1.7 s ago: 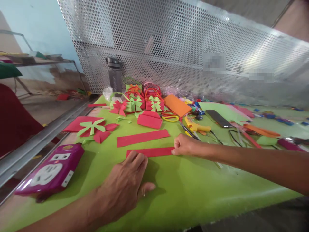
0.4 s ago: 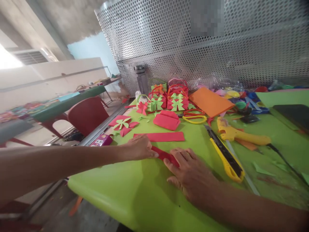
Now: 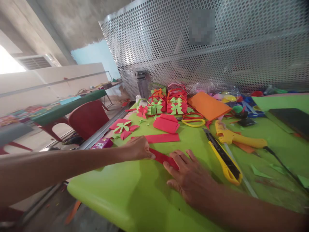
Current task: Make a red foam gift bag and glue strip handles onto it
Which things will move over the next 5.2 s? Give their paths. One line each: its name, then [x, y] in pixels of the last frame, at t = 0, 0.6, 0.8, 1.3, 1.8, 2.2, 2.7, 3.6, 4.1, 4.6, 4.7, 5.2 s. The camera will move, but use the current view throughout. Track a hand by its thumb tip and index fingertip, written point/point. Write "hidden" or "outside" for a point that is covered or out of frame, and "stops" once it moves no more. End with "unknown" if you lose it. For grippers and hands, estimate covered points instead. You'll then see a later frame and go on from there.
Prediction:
narrow folded red strip: [160, 157] [156, 155] [155, 155] [157, 156] [159, 155] [162, 158] [155, 158] [156, 158] [154, 159] [157, 158] stops
right hand: [166, 181]/[164, 164] [168, 178]/[164, 164] [167, 177]/[164, 164] [167, 178]/[165, 164] [173, 184]/[170, 165] [205, 199]/[200, 180] [188, 174]/[183, 169] [178, 166]/[182, 165] [182, 164]/[182, 172] [183, 158]/[186, 168] stops

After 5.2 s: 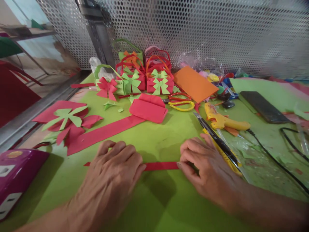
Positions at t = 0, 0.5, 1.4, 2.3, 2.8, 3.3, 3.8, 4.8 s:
left hand: [142, 158]/[135, 173] [145, 165]/[152, 167] [149, 167]/[162, 164] [137, 171]/[136, 175] [139, 170]/[138, 171] [136, 170]/[139, 170] [136, 168]/[140, 169] [133, 170]/[140, 170]
right hand: [182, 158]/[188, 170] [182, 157]/[187, 168] [187, 165]/[173, 159] [196, 166]/[190, 167] [142, 170]/[160, 170] [171, 158]/[182, 161] [170, 158]/[179, 164] [174, 166]/[184, 166]

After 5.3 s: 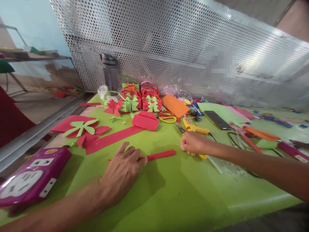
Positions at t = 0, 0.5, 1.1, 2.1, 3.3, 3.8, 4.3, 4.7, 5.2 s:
narrow folded red strip: [149, 157] [149, 159] [142, 160] [138, 159] [135, 162] [134, 163] [134, 163] [133, 163] [136, 162]
left hand: [138, 158]/[145, 162] [145, 156]/[150, 158] [135, 156]/[132, 163] [123, 155]/[127, 158] [121, 158]/[118, 166] [120, 159]/[117, 166] [117, 159]/[117, 165] [118, 158]/[118, 162] [126, 161]/[134, 161]
right hand: [183, 149]/[186, 152] [156, 157]/[152, 155] [154, 161]/[155, 160] [153, 165]/[153, 163] [154, 158]/[157, 165] [154, 158]/[158, 164] [155, 159]/[155, 162] [160, 158]/[142, 160] [160, 158]/[145, 160]

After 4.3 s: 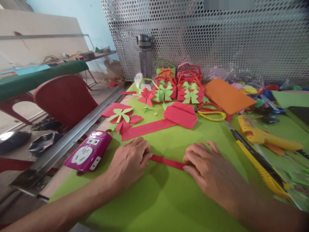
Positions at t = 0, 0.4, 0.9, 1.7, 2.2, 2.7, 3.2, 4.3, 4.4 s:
narrow folded red strip: [162, 160] [161, 160] [165, 161] [161, 160] [171, 163] [171, 162] [181, 164] [182, 157] [182, 157]
left hand: [146, 152]/[146, 157] [146, 151]/[147, 154] [154, 158]/[163, 159] [131, 154]/[142, 151] [164, 158]/[164, 165] [173, 185]/[178, 166] [173, 184]/[177, 166] [169, 179]/[172, 171] [170, 186]/[171, 173]
right hand: [187, 163]/[187, 168] [195, 165]/[172, 160] [194, 165]/[175, 161] [185, 166]/[183, 162] [184, 166]/[182, 162] [187, 164]/[182, 160] [191, 157]/[188, 159] [201, 151]/[198, 149] [202, 150]/[198, 148]

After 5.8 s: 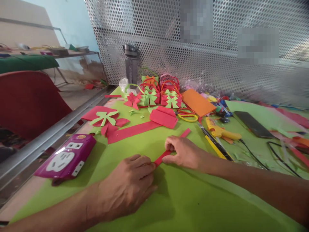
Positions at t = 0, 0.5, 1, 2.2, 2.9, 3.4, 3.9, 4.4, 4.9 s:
left hand: [159, 183]/[154, 187] [161, 197]/[163, 170] [160, 196]/[161, 172] [160, 187]/[161, 177] [159, 184]/[161, 178] [159, 181]/[159, 179] [159, 180]/[158, 181] [158, 181]/[160, 175] [158, 178]/[159, 176]
right hand: [163, 159]/[169, 152] [163, 158]/[168, 153] [168, 156]/[169, 152] [163, 159]/[165, 162] [172, 148]/[176, 148] [188, 126]/[190, 129] [164, 153]/[166, 157] [159, 156]/[166, 157] [171, 145]/[176, 147]

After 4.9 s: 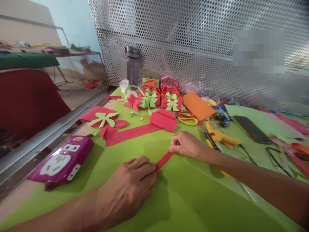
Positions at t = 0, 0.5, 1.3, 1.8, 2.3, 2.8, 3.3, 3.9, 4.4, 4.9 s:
narrow folded red strip: [165, 159] [167, 157] [165, 159] [167, 157] [167, 157] [166, 158] [166, 160] [172, 146] [171, 159] [172, 158]
left hand: [157, 184]/[158, 182] [156, 184]/[157, 184] [157, 183]/[159, 182] [156, 183]/[157, 184] [156, 183]/[159, 183] [156, 182]/[158, 182] [153, 174]/[151, 180] [150, 153]/[151, 139] [181, 138]/[178, 155] [179, 155]/[176, 162]
right hand: [170, 149]/[176, 151] [182, 135]/[186, 137] [164, 157]/[169, 156] [178, 140]/[181, 142] [181, 136]/[183, 138] [175, 142]/[176, 142] [176, 165]/[167, 159] [177, 148]/[174, 155] [176, 158]/[176, 164] [177, 147]/[178, 151]

